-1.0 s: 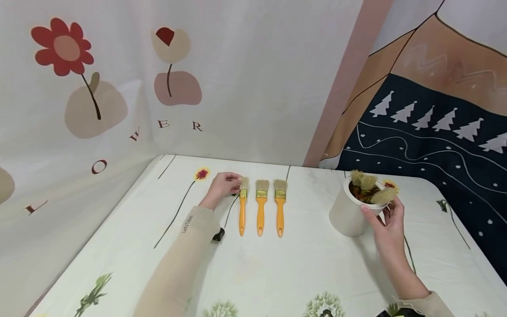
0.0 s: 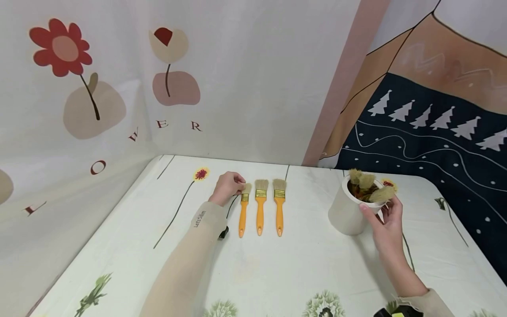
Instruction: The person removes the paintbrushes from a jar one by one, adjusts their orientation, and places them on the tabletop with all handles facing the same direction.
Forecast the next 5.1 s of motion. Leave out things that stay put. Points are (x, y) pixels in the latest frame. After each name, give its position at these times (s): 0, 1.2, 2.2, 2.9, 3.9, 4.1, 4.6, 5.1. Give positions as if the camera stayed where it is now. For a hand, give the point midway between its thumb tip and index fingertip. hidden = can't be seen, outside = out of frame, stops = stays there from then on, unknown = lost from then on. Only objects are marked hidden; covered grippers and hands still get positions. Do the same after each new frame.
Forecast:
left hand: (238, 185) (256, 168) (318, 171) (361, 190) (381, 199) (381, 200) (377, 202) (375, 192)

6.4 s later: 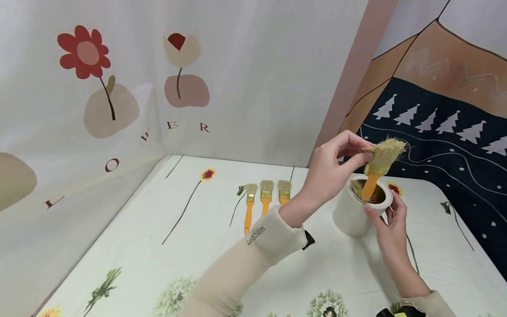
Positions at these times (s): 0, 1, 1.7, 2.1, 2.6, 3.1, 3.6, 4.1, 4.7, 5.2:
wide orange-handled paintbrush: (375, 173) (285, 174) (243, 185) (234, 195) (232, 203) (233, 208) stops
left hand: (364, 153) (270, 148) (228, 159) (219, 168) (218, 177) (222, 183) (220, 182) (219, 177) (226, 176) (234, 177)

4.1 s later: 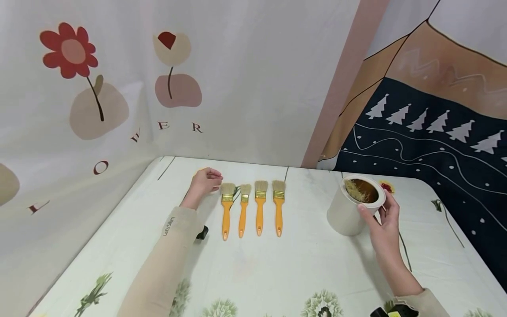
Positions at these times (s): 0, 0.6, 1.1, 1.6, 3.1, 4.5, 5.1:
medium orange-handled paintbrush: (353, 189) (353, 189) (353, 189) (353, 189) (353, 189) (355, 186) (352, 179)
left hand: (213, 178) (220, 177) (228, 178) (239, 178) (329, 180) (345, 183) (339, 159)

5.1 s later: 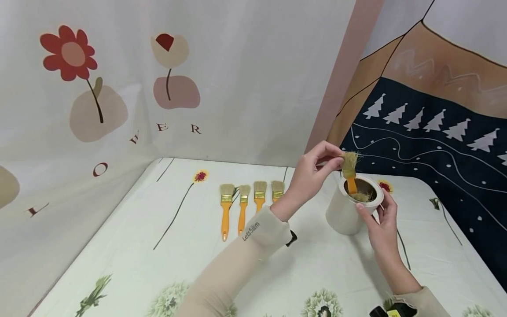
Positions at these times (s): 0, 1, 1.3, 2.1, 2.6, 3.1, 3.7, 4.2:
medium orange-handled paintbrush: (350, 178) (303, 153) (286, 153) (245, 163) (223, 173) (212, 185) (208, 196) (210, 203)
left hand: (336, 158) (283, 130) (266, 129) (226, 137) (206, 146) (198, 156) (197, 167) (199, 174)

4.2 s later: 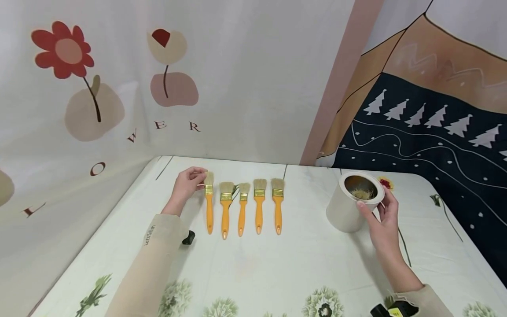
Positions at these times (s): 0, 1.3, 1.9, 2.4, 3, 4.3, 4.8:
left hand: (198, 172) (198, 179) (203, 174) (215, 170) (243, 163) (329, 178) (351, 188)

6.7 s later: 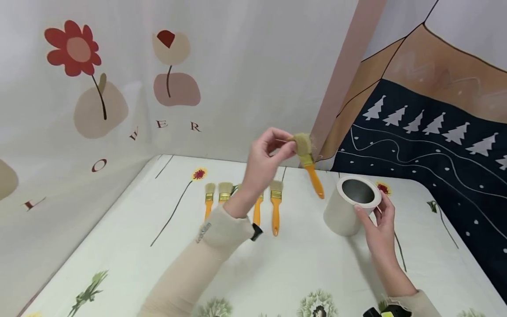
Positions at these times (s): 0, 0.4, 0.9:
medium orange-handled paintbrush: (310, 166) (243, 164) (200, 183)
left hand: (288, 143) (221, 141) (184, 157)

